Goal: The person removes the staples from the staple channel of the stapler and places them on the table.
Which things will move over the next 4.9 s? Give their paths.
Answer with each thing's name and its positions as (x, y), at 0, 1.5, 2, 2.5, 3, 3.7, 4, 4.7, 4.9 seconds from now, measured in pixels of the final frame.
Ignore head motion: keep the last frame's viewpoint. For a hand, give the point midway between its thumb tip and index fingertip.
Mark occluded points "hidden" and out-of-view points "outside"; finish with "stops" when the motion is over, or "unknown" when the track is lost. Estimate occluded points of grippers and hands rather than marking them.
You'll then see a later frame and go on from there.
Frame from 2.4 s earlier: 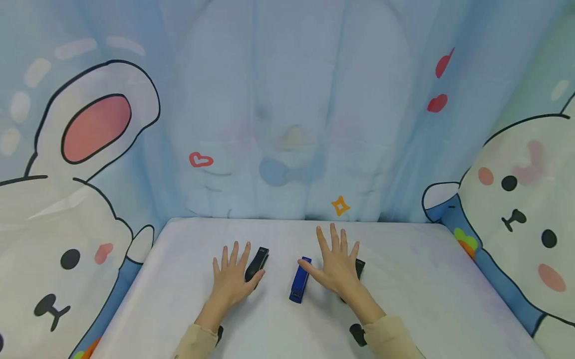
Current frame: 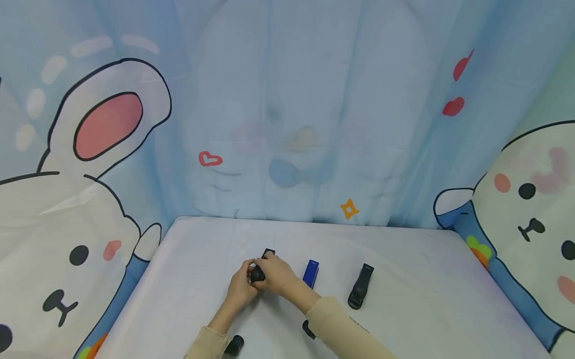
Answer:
black stapler: (261, 269) (258, 272) (267, 264) (268, 259) stops
right hand: (271, 271) (273, 263) (284, 222) (297, 216) (302, 220) (282, 258) stops

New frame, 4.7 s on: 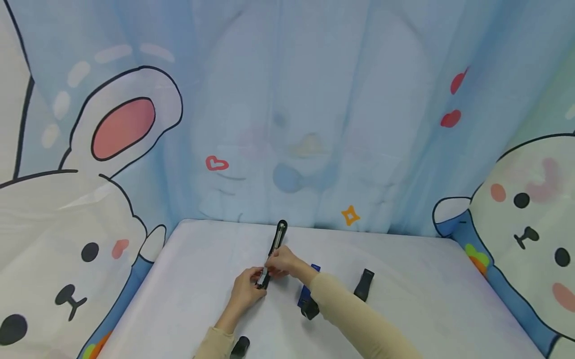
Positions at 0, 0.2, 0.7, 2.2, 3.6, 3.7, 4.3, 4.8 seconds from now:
silver staple strip: (265, 270) (264, 269) (271, 297) (273, 313) stops
right hand: (283, 262) (283, 261) (289, 287) (287, 261) (282, 263) (281, 264) (278, 266) (276, 266)

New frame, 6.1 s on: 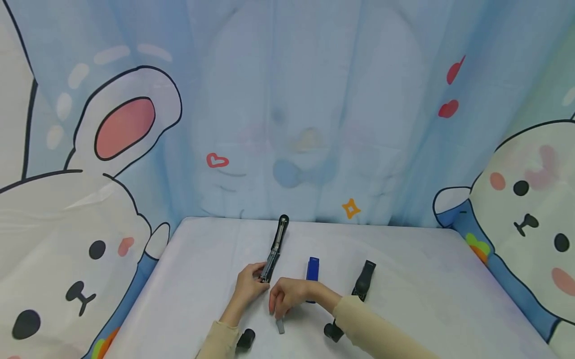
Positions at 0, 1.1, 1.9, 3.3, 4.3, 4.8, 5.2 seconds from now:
left hand: (284, 271) (284, 267) (290, 270) (318, 277) stops
right hand: (292, 310) (290, 295) (321, 278) (320, 272) (320, 277) (324, 253) (335, 230)

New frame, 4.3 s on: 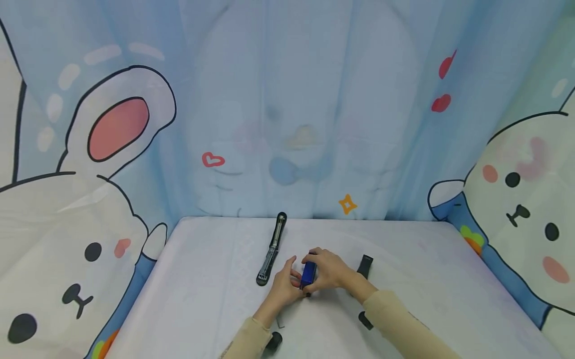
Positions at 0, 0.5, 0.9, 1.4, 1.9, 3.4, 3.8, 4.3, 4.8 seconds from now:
blue stapler: (308, 274) (310, 273) (313, 262) stops
silver staple strip: hidden hidden hidden hidden hidden (310, 272) (311, 267) (320, 307) (320, 308)
right hand: (318, 273) (321, 249) (332, 226) (340, 229) (326, 259) (327, 263) (329, 259) (336, 296) (334, 297)

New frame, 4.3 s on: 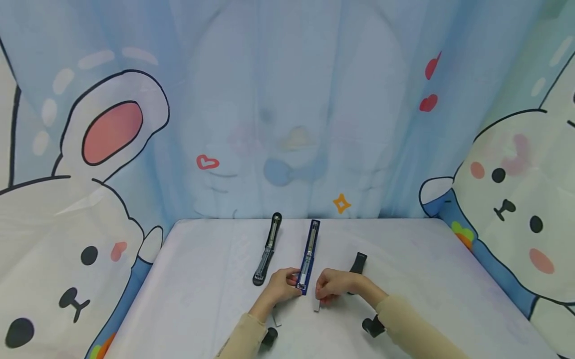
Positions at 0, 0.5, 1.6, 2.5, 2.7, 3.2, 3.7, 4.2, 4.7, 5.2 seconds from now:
silver staple strip: hidden hidden (302, 280) (303, 279) (312, 301) (318, 318) (319, 320) (319, 320) (319, 320) hidden
left hand: (316, 279) (316, 278) (317, 279) (317, 279) (317, 278) (316, 279) (318, 277) (324, 262) (359, 266) (365, 275)
right hand: (332, 293) (330, 295) (319, 271) (321, 270) (327, 287) (331, 305) (334, 295) (354, 268) (369, 262) (368, 266)

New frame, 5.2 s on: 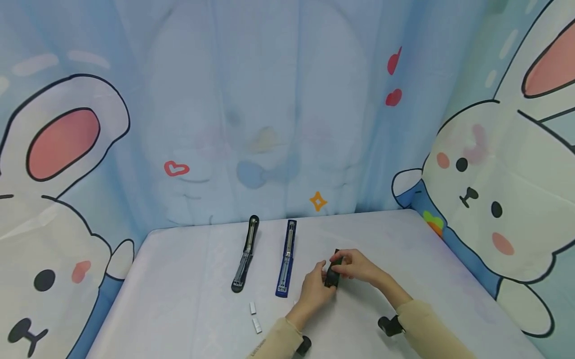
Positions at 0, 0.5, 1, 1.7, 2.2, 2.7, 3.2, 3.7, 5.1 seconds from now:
black stapler: (333, 271) (333, 268) (335, 267) (338, 254) stops
silver staple strip: hidden hidden hidden hidden hidden (336, 263) (335, 266) (335, 267) (360, 286)
right hand: (346, 262) (342, 269) (348, 243) (366, 218) (363, 231) (352, 250) (352, 259) (352, 257) (349, 262)

